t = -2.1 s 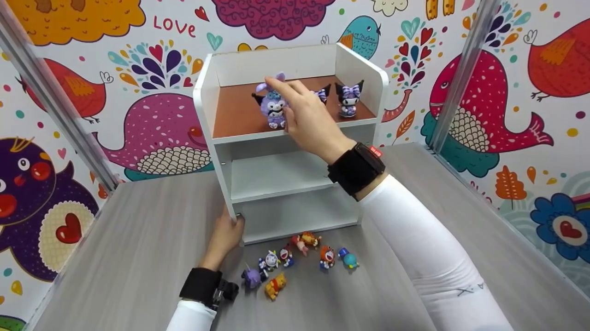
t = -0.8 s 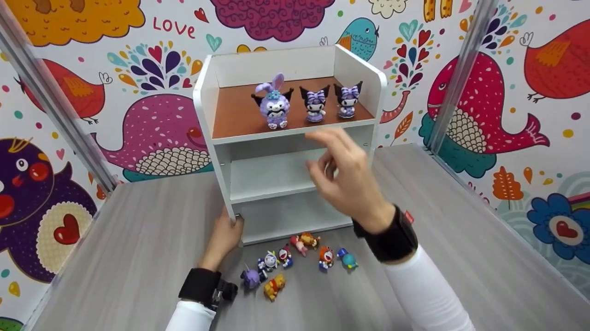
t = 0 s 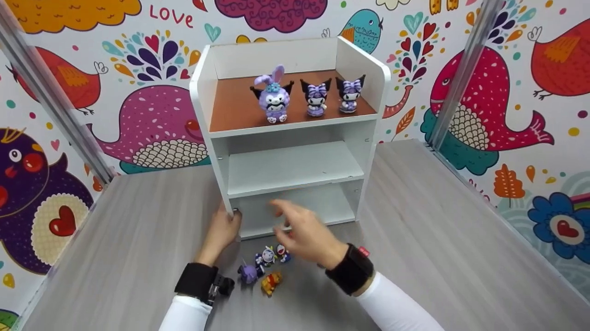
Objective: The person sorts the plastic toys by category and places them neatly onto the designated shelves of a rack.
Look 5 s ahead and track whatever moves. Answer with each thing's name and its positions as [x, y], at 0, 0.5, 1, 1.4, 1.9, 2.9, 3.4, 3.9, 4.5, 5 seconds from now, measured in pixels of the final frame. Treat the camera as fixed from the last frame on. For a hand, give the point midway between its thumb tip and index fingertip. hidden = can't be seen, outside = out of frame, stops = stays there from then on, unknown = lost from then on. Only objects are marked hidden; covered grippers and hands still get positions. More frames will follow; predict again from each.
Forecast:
small purple Kuromi figurine: [247, 273] [247, 273] [251, 276] [251, 278] [259, 250] [272, 230] [271, 214] [253, 167] [235, 126] [231, 117]
right hand: [271, 222] [245, 277] [249, 285] [252, 285] [253, 256] [262, 237] [263, 220] [249, 174] [233, 132] [228, 124]

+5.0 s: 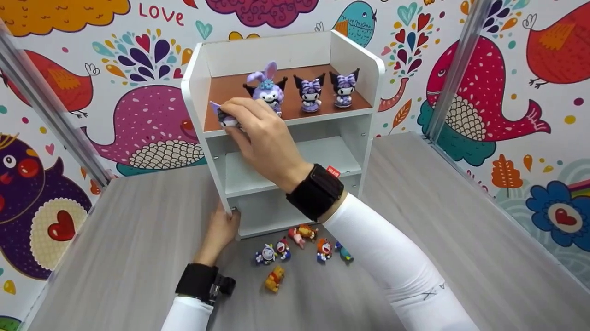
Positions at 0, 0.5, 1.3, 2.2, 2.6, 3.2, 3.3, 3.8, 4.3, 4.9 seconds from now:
right hand: [222, 123] [223, 123] [224, 117] [226, 118] [254, 130] [328, 180] [329, 183] [310, 214] [308, 240] [324, 258]

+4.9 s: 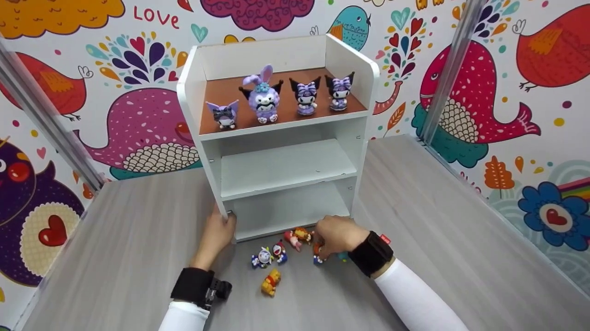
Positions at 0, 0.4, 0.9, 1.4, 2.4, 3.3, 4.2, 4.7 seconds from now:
orange-maned Doraemon figurine: [318, 253] [317, 252] [313, 252] [313, 231] [330, 164] stops
right hand: [321, 260] [322, 260] [318, 252] [308, 240] [328, 165] stops

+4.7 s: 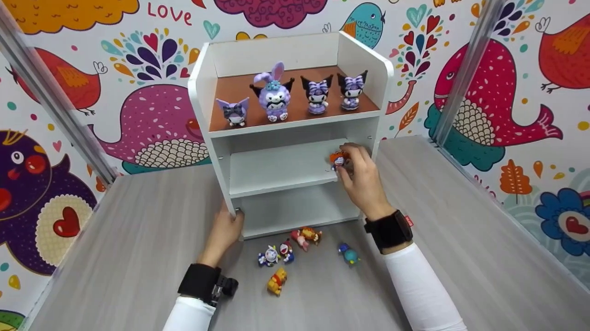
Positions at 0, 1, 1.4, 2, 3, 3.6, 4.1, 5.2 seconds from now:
teal dragon Doraemon figurine: [348, 254] [348, 254] [348, 254] [348, 254] hidden [321, 221] [317, 208] [318, 160]
right hand: [340, 161] [324, 210] [330, 238] [339, 258] [313, 235] [314, 230] [312, 211] [317, 161]

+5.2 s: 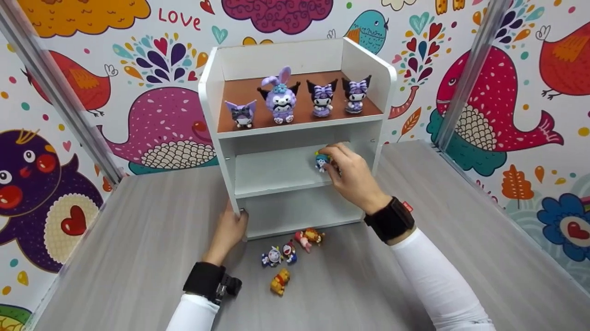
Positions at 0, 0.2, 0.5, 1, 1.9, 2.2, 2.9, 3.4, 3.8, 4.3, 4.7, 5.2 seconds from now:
right hand: [321, 163] [319, 164] [317, 166] [319, 166] [322, 163] [327, 164] [328, 197] [287, 242] [282, 253] [284, 258] [286, 259] [287, 262]

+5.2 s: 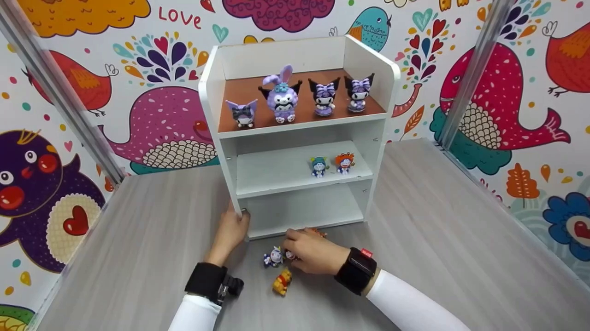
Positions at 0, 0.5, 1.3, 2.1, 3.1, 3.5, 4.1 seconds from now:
dark red-hooded Doraemon figurine: [289, 254] [291, 255] [293, 256] [302, 205] [297, 168] stops
right hand: [289, 263] [286, 264] [290, 265] [294, 210] [293, 168] stops

